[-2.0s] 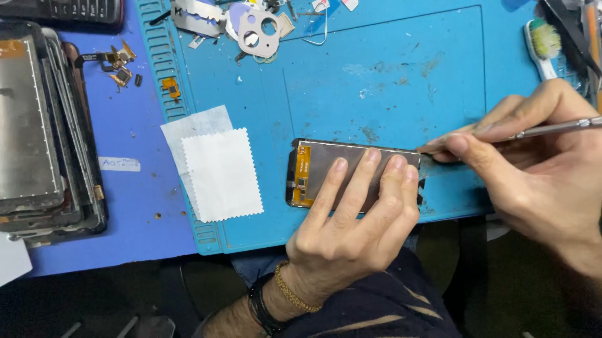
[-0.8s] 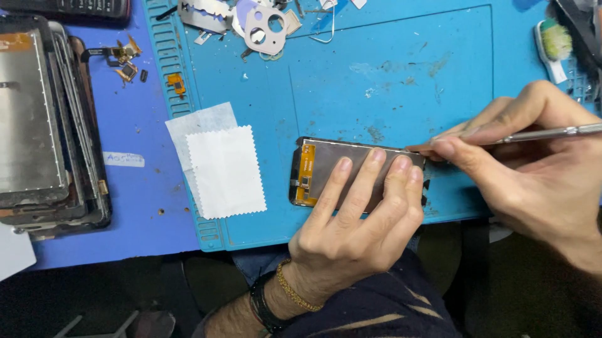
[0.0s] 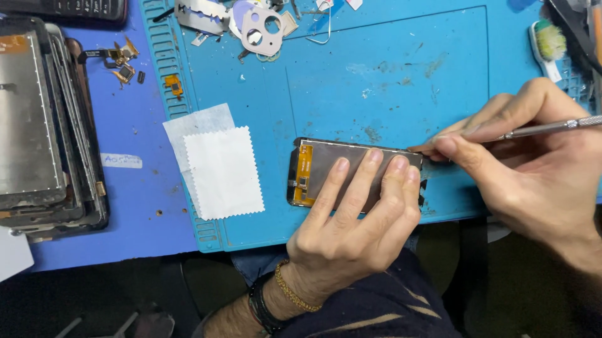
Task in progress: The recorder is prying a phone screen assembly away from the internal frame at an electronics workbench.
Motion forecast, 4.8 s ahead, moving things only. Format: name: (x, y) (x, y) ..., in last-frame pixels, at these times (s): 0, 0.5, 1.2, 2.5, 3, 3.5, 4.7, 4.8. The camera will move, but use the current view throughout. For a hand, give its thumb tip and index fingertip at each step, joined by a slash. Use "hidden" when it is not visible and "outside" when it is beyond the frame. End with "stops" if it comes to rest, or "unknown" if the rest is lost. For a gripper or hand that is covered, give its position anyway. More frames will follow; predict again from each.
thin metal pry tool: (512, 134) (526, 138) (525, 137) (524, 141) (522, 134) (531, 138) (532, 139) (527, 138)
right hand: (446, 134)/(480, 131) (457, 131)/(499, 136) (455, 132)/(496, 142) (458, 134)/(497, 140) (457, 128)/(495, 137) (462, 133)/(504, 146) (465, 134)/(504, 140) (460, 133)/(498, 139)

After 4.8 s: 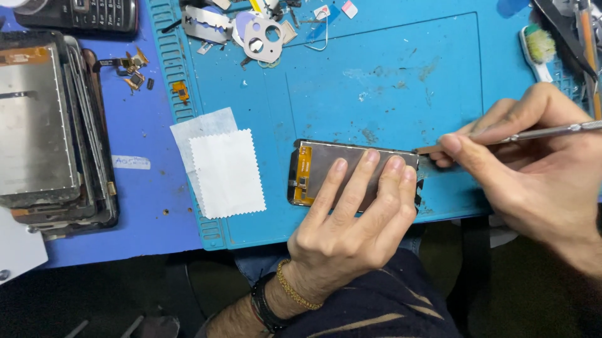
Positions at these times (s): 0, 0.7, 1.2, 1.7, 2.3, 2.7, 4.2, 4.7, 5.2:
phone screen assembly with orange flex cable: (354, 177) (356, 175) (356, 176) (357, 175) (367, 188) (368, 197) (362, 189) (356, 189) (366, 177)
thin metal pry tool: (515, 137) (523, 137) (533, 139) (569, 122) (471, 163) (454, 151) hidden (551, 242) (576, 91)
left hand: (395, 195)/(407, 172) (395, 192)/(403, 173) (398, 190)/(409, 170) (397, 191)/(411, 169) (417, 207)/(421, 180) (415, 220)/(427, 190) (407, 209)/(422, 181) (402, 210)/(417, 180) (394, 206)/(405, 176)
right hand: (452, 134)/(488, 139) (458, 131)/(493, 134) (465, 133)/(502, 140) (507, 113)/(539, 113) (456, 174)/(443, 154) (448, 165)/(449, 148) unknown

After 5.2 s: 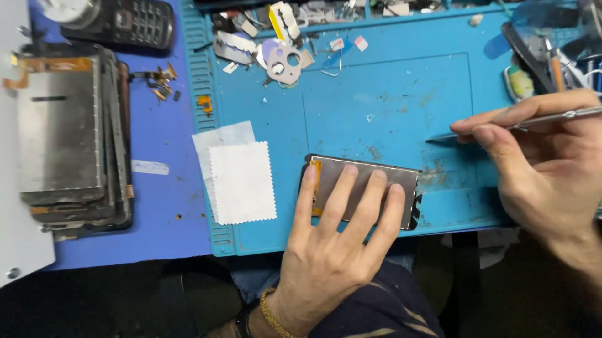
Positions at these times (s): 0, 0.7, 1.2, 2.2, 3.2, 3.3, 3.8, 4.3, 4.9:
phone screen assembly with orange flex cable: (361, 192) (349, 190) stops
thin metal pry tool: (525, 123) (479, 150) (477, 151) (474, 146) (466, 143) (467, 144) (473, 146) (462, 144) (470, 145)
left hand: (386, 219)/(395, 191) (379, 200)/(383, 186) (379, 202)/(383, 187) (382, 203)/(386, 189) stops
right hand: (477, 128)/(497, 119) (435, 156)/(455, 143) (430, 153)/(450, 147) (429, 152)/(454, 141) (423, 152)/(447, 140) (424, 150)/(449, 142) (425, 151)/(449, 141) (420, 151)/(447, 140) (422, 152)/(450, 144)

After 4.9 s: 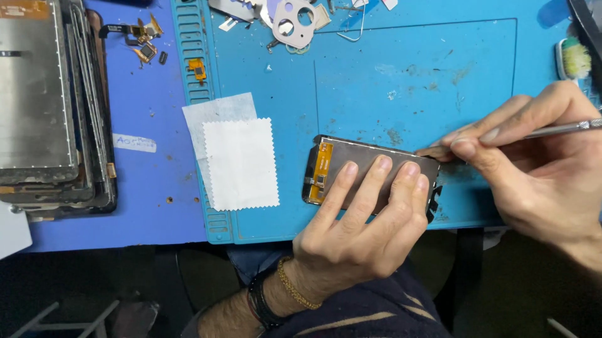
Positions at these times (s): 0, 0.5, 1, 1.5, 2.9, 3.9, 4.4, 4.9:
phone screen assembly with orange flex cable: (372, 179) (373, 178) (371, 179) (372, 178) (369, 178) (375, 178) (390, 192) (387, 185)
thin metal pry tool: (530, 133) (523, 130) (530, 133) (516, 133) (530, 130) (461, 142) (438, 145) (426, 126)
left hand: (412, 199)/(415, 183) (405, 198)/(411, 183) (410, 197)/(413, 182) (405, 198)/(413, 183) (404, 197)/(409, 181) (415, 205)/(426, 181) (423, 216)/(432, 195) (425, 213)/(432, 186)
right hand: (463, 136)/(504, 130) (459, 135)/(498, 131) (464, 135)/(504, 127) (453, 134)/(491, 135) (458, 132)/(496, 127) (455, 147)/(449, 125) (428, 160)/(432, 149) (422, 147)/(435, 128)

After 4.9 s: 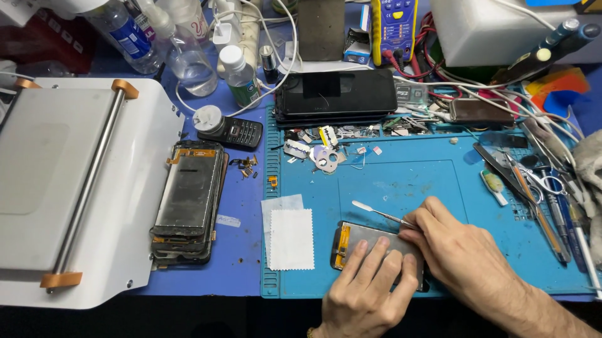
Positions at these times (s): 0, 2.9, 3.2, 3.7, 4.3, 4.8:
thin metal pry tool: (403, 223) hidden hidden (478, 214) (467, 225) (457, 219)
left hand: (407, 276)/(408, 257) (399, 274)/(402, 260) (402, 273)/(402, 263) (391, 260)/(398, 247) (396, 260)/(397, 251) (398, 259)/(397, 253)

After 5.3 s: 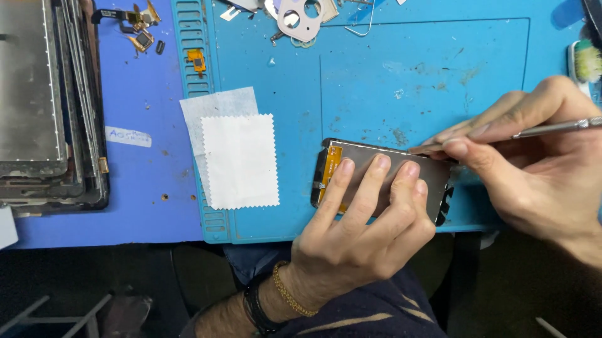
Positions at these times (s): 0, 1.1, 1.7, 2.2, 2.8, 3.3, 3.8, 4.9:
phone screen assembly with orange flex cable: (381, 182) (382, 182) (381, 180) (383, 180) (387, 181) (399, 192) (402, 202) (400, 183)
thin metal pry tool: (518, 134) (530, 131) (525, 132) (526, 133) (487, 142) (458, 150) (449, 161) hidden
left hand: (417, 201)/(414, 190) (418, 198)/(415, 189) (416, 197)/(413, 188) (416, 199)/(413, 189) (411, 205)/(421, 191) (424, 212)/(435, 196) (430, 224)/(438, 202) (414, 208)/(437, 187)
right hand: (458, 135)/(496, 130) (460, 134)/(501, 129) (459, 131)/(500, 124) (460, 133)/(501, 127) (544, 129)/(528, 114) (434, 164)/(435, 151) (436, 165)/(440, 139) unknown

